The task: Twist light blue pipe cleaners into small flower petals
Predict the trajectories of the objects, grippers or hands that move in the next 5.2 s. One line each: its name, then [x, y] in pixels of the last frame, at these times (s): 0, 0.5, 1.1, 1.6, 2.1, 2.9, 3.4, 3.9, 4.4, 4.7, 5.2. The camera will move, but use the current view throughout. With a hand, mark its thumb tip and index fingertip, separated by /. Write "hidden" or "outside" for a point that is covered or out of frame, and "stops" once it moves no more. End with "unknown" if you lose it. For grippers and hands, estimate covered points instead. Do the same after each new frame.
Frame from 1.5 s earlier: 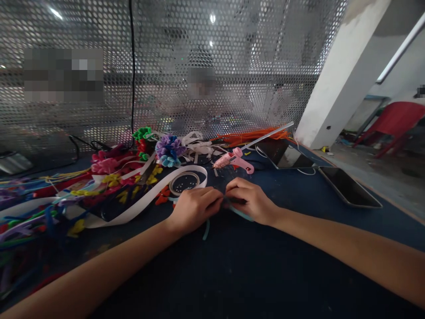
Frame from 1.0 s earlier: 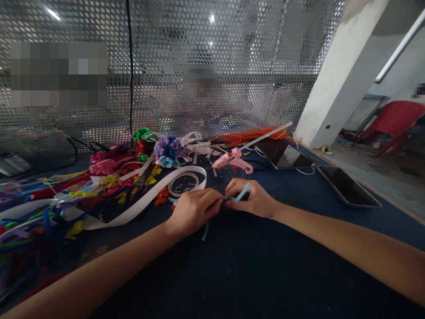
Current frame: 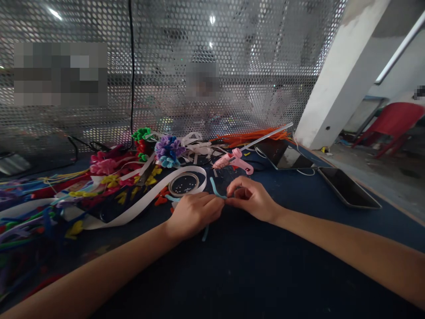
left hand: [222, 206]/[217, 211] [219, 199]/[220, 200] [225, 207]/[224, 207] [222, 204]/[222, 204] [223, 206]/[223, 207] [221, 201]/[221, 204] [217, 196]/[220, 198] [220, 202]/[222, 204] [218, 198]/[221, 199] stops
right hand: [227, 203]/[227, 196] [230, 199]/[220, 197] [231, 203]/[230, 208] [231, 208]/[226, 206] [227, 196]/[228, 190] [234, 203]/[231, 214] [230, 200]/[226, 196] [228, 202]/[230, 203] [227, 195]/[228, 201] [227, 196]/[229, 202] [231, 196]/[225, 195]

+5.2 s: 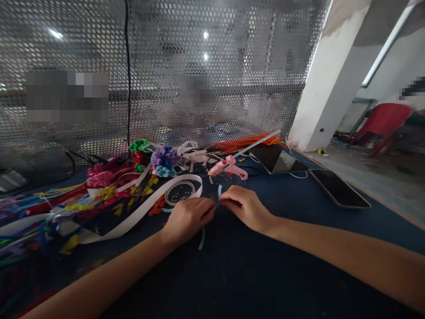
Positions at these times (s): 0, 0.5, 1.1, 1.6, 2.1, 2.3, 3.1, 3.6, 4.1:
right hand: [224, 203]/[218, 203] [232, 210]/[219, 209] [223, 209]/[216, 209] [222, 201]/[226, 192] [223, 203]/[221, 209] [224, 199]/[222, 203] [225, 202]/[220, 206] [223, 211]/[217, 212] [222, 202]/[225, 214]

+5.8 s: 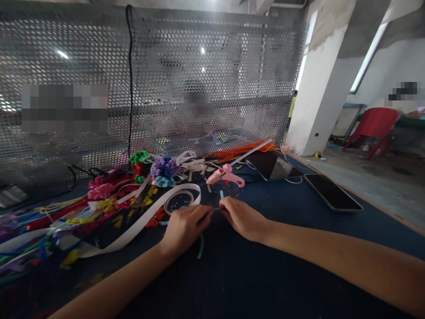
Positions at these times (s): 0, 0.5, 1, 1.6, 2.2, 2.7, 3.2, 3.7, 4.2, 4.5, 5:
light blue pipe cleaner: [216, 209] [216, 209] [216, 209] [216, 209] [215, 214] [217, 218] [216, 214] stops
right hand: [223, 211]/[221, 213] [222, 209]/[222, 208] [223, 211]/[221, 212] [224, 210]/[221, 208] [226, 217]/[219, 216] [221, 220]/[224, 220] [223, 213]/[220, 220] [221, 209]/[225, 207] [220, 210]/[219, 211] [221, 220]/[215, 217] [220, 221]/[216, 218]

